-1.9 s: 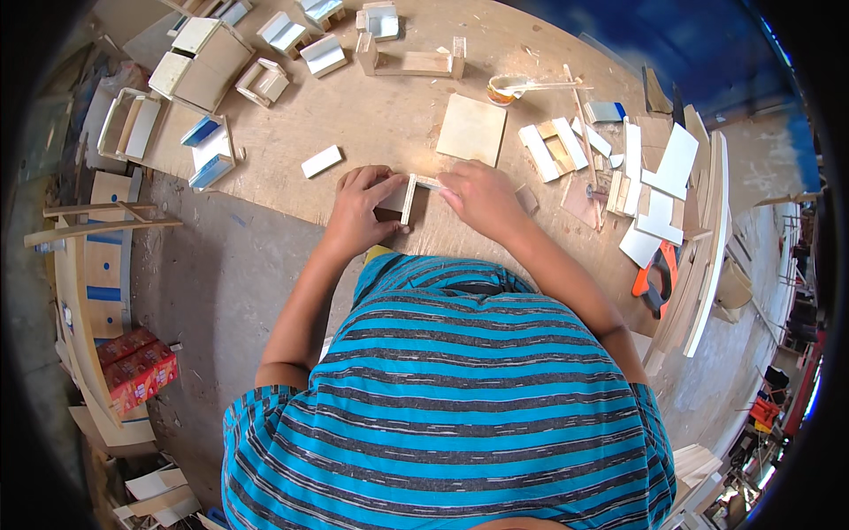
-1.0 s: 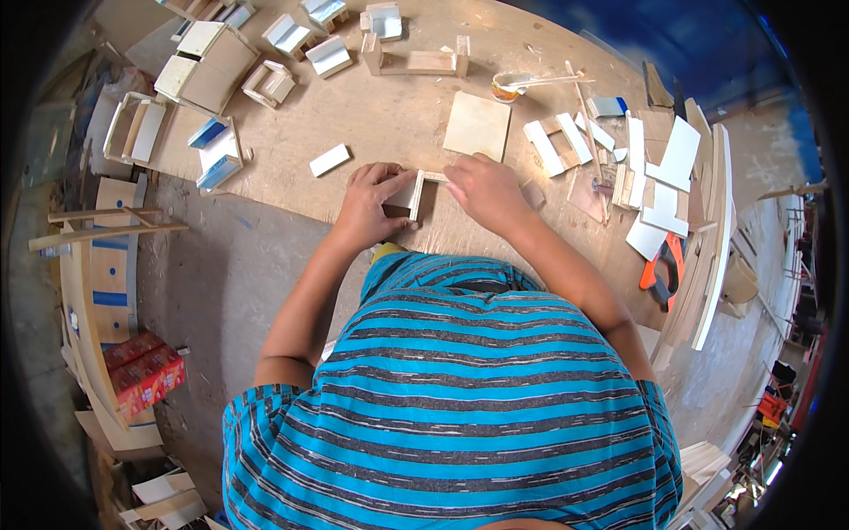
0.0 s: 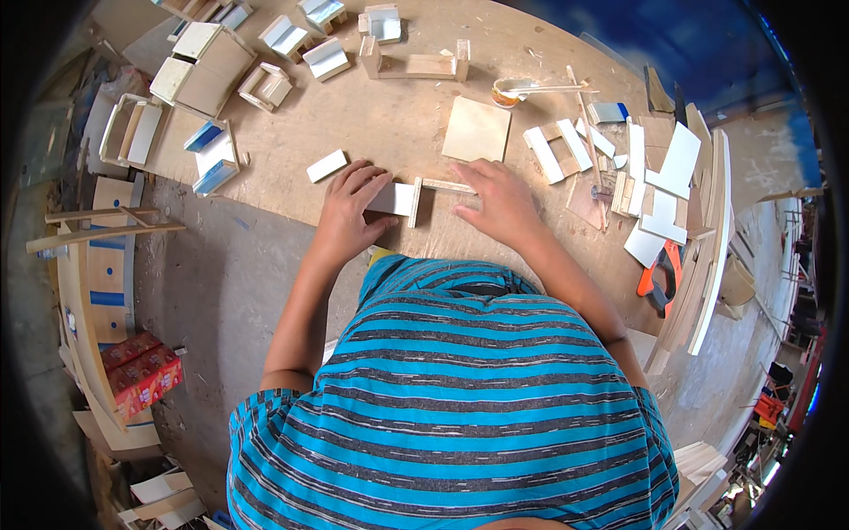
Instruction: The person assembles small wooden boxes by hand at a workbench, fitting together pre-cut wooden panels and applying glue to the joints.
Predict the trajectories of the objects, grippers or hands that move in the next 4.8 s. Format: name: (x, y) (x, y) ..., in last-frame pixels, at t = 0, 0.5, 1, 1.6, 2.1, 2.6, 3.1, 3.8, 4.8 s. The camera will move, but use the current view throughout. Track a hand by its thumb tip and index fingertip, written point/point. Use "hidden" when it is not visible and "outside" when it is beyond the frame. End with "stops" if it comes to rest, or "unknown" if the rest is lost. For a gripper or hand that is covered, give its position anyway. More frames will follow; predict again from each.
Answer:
wide white rectangular panel: (391, 199) (403, 196) (403, 197) (404, 202) stops
short white-faced wood block: (326, 166) (326, 166) (326, 166) (326, 166) (331, 164) (444, 217) (452, 226) (469, 212) (481, 208)
left hand: (388, 223)/(389, 175) (395, 221)/(395, 183) (393, 222)/(396, 184) (392, 226)/(395, 186) (344, 187)/(336, 157) (425, 233)/(429, 198) (411, 247)/(409, 190) (408, 240)/(407, 185) (410, 239)/(420, 164)
right hand: (460, 209)/(455, 167) (460, 197)/(457, 182) (459, 194)/(455, 183) (460, 193)/(455, 183) (482, 192)/(485, 148) (460, 227)/(453, 193) (466, 235)/(463, 216) (490, 219)/(483, 205) (483, 236)/(484, 185)

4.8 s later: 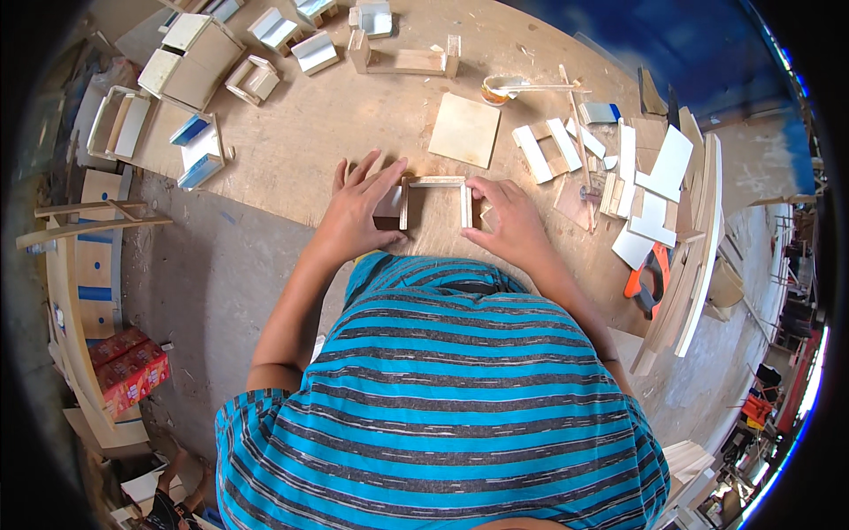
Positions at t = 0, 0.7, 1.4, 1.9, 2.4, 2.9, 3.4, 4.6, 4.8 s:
left hand: (395, 236)/(406, 161) (397, 233)/(410, 164) (398, 230)/(409, 168) (398, 230)/(410, 171) (399, 231)/(410, 162) (382, 234)/(383, 167) (390, 229)/(393, 179) (381, 234)/(378, 194) (383, 233)/(379, 193)
right hand: (468, 234)/(471, 183) (466, 232)/(469, 176) (465, 232)/(469, 172) (465, 235)/(471, 180) (464, 236)/(470, 177) (465, 230)/(461, 165) stops

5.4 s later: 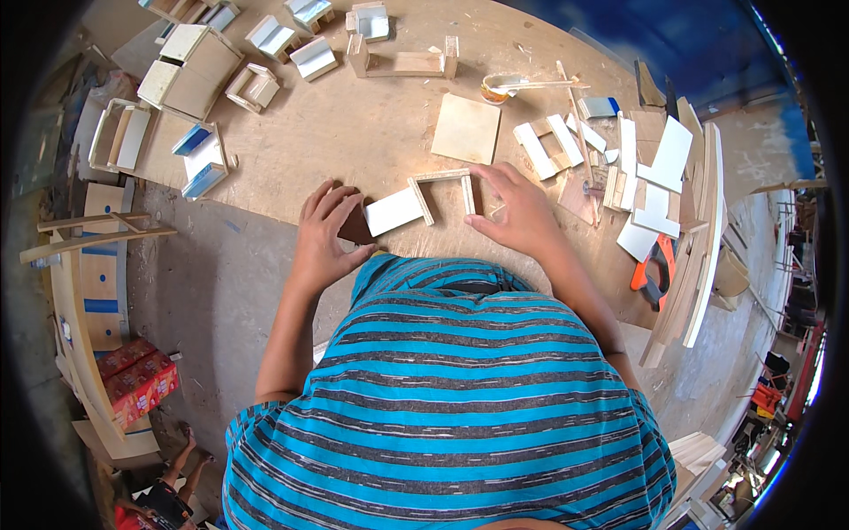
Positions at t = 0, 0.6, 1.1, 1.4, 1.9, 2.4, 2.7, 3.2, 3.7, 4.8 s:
wide white rectangular panel: (393, 211) (412, 207) (403, 212) (403, 242) (442, 246) (448, 263) (450, 254) (457, 231) hidden (428, 213)
white-faced plywood strip: (421, 201) (429, 198) (423, 194) (414, 213) hidden hidden hidden (472, 228) (471, 236) (531, 226)
left hand: (369, 246)/(361, 195) (408, 233)/(385, 201) (401, 236)/(386, 202) (418, 239)/(425, 227) (448, 272)/(437, 256) (445, 282)/(447, 264) (442, 273)/(447, 252) (450, 234)/(452, 213) (448, 247)/(449, 232) (436, 234)/(439, 214)
right hand: (472, 221)/(472, 168) (433, 228)/(435, 194) (437, 216)/(436, 200) (436, 223)/(433, 204) (462, 260)/(441, 230) (469, 268)/(444, 232) (473, 264)/(447, 218) (452, 255)/(459, 196) (452, 266)/(456, 222) (524, 235)/(492, 203)

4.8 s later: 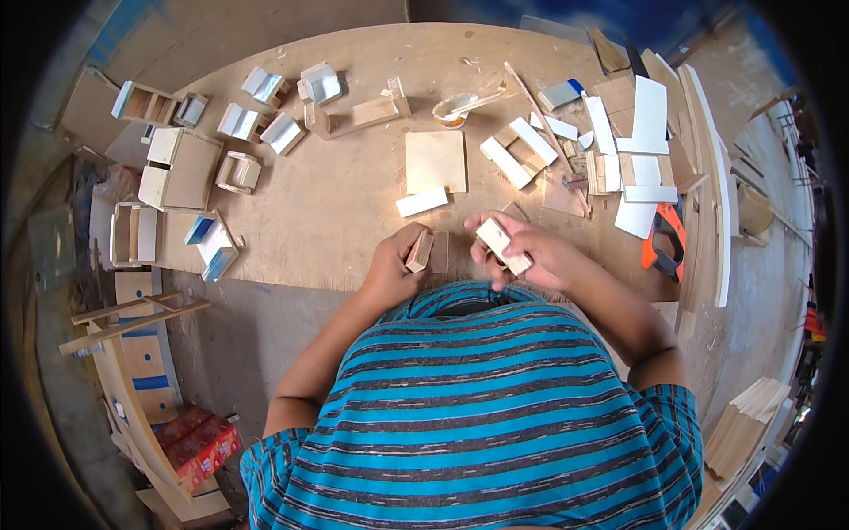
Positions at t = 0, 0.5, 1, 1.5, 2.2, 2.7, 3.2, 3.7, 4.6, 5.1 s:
wide white rectangular panel: (419, 250) (437, 260) (436, 273) (416, 264) (357, 219) (365, 221) (368, 219) (361, 217) (430, 262) (430, 262)
white-faced plywood strip: (503, 246) (523, 229) (545, 187) (545, 187) (545, 187) (545, 187) (544, 186) (534, 182) stops
white-faced plywood strip: (422, 201) (422, 201) (422, 201) (422, 201) (422, 201) (422, 201) (422, 201) (422, 201) (430, 199) (394, 204)
short white-faced wood block: (439, 252) (439, 252) (439, 252) (439, 252) (439, 252) (439, 252) (439, 252) (439, 252) (528, 229) (512, 235)
small brown plywood panel: (513, 215) (513, 215) (513, 215) (513, 215) (513, 215) (513, 215) (513, 215) (515, 206) (532, 198) (523, 204)
left hand: (431, 267)/(429, 249) (429, 228)/(459, 243) (399, 211)/(465, 264) (381, 211)/(434, 254) (323, 195)/(337, 183) (371, 241)/(357, 200) (369, 202)/(360, 161) (372, 241)/(342, 192) (426, 226)/(421, 186) (390, 202)/(395, 186)
right hand: (506, 252)/(471, 228) (511, 222)/(496, 214) (468, 250)/(456, 238) (501, 198)/(505, 203) (515, 219)/(511, 206) (519, 175)/(535, 157) (536, 207)/(557, 199) (522, 225)/(521, 195) (544, 196)/(553, 173) (526, 213)/(534, 191)

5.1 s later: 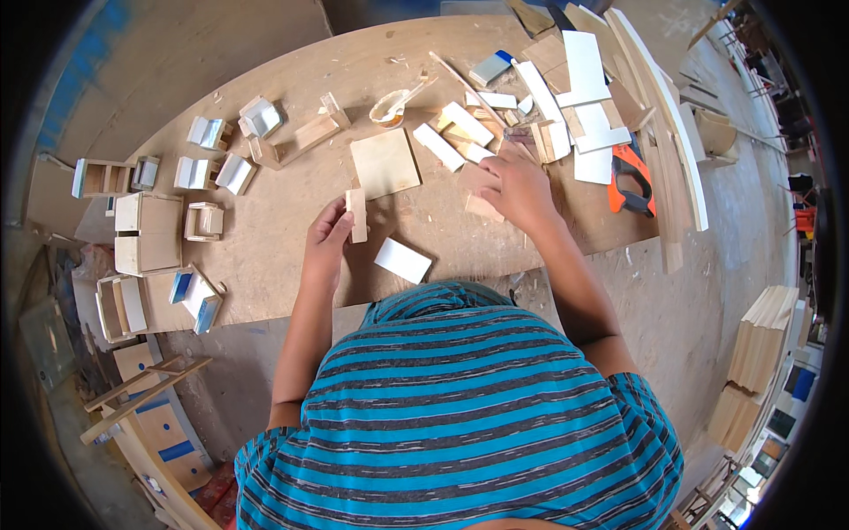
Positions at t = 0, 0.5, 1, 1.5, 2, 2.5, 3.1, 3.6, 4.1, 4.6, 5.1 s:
white-faced plywood strip: (480, 155) (480, 155) (480, 155) (480, 155) (480, 155) (480, 155) (454, 221) (392, 232) (393, 243) (367, 217) (323, 260)
white-faced plywood strip: (356, 215) (348, 225) (348, 225) (352, 217) (343, 212) (331, 216) (334, 224) (359, 244) (358, 247) (329, 245) (295, 271)
small brown plywood panel: (478, 184) (473, 191) (472, 201) (451, 189) (430, 213) (431, 204) stops
left hand: (352, 213)/(353, 197) (350, 228)/(351, 210) (348, 229)/(349, 215) (351, 230)/(351, 211) (347, 224)/(347, 208) (324, 229)/(318, 212) (333, 237)/(327, 216) (360, 256)/(354, 232) (363, 254)/(372, 206) (323, 237)/(343, 218) (314, 276)/(302, 240)
right hand: (484, 190)/(488, 167) (475, 198)/(482, 182) (477, 207)/(481, 184) (461, 191)/(463, 186) (460, 209)/(465, 198) (511, 178)/(519, 157) (459, 221)/(460, 209) (408, 239)/(399, 210) (426, 240)/(399, 214) (377, 211)/(361, 199) (341, 266)/(323, 237)

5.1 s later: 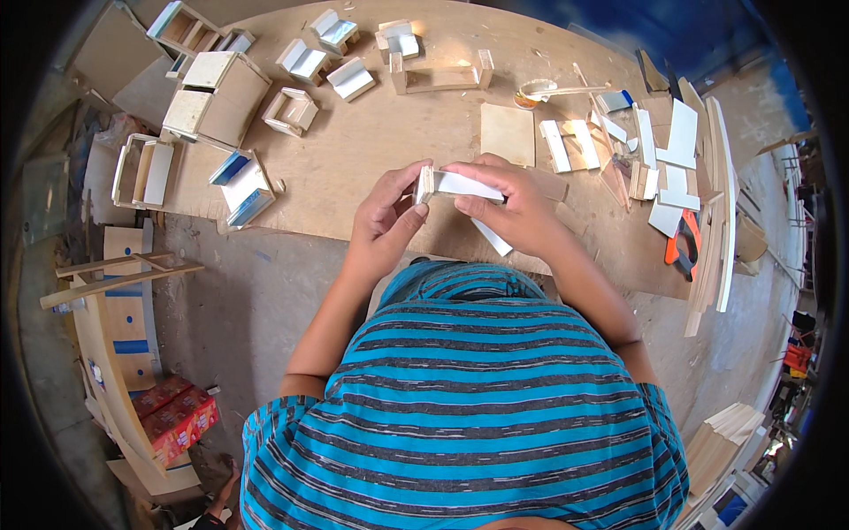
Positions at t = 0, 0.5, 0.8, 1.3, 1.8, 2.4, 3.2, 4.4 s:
wide white rectangular panel: (495, 236) (495, 236) (495, 236) (495, 236) (495, 236) (557, 233) (615, 232) (615, 232)
white-faced plywood strip: (468, 187) (464, 195) (453, 202) (449, 205) (438, 177) (405, 156) (482, 152) (466, 158)
white-faced plywood strip: (424, 187) (421, 193) (414, 200) (415, 212) (412, 220) (392, 203) (464, 200) (455, 205)
thin pinkish panel: (614, 178) (614, 178) (614, 178) (614, 178) (614, 178) (614, 178) (615, 178) (607, 150)
left hand: (424, 204)/(424, 164) (418, 202)/(426, 166) (416, 214)/(421, 174) (420, 211)/(425, 185) (404, 184)/(422, 189) (373, 170)/(397, 173) (444, 168)/(463, 171) (432, 175)/(450, 177)
right hand: (459, 205)/(447, 171) (453, 215)/(448, 177) (444, 223)/(440, 181) (439, 216)/(435, 178) (514, 186)/(508, 172) (553, 249)/(561, 223) (608, 201)/(615, 188) (610, 159)/(601, 156)

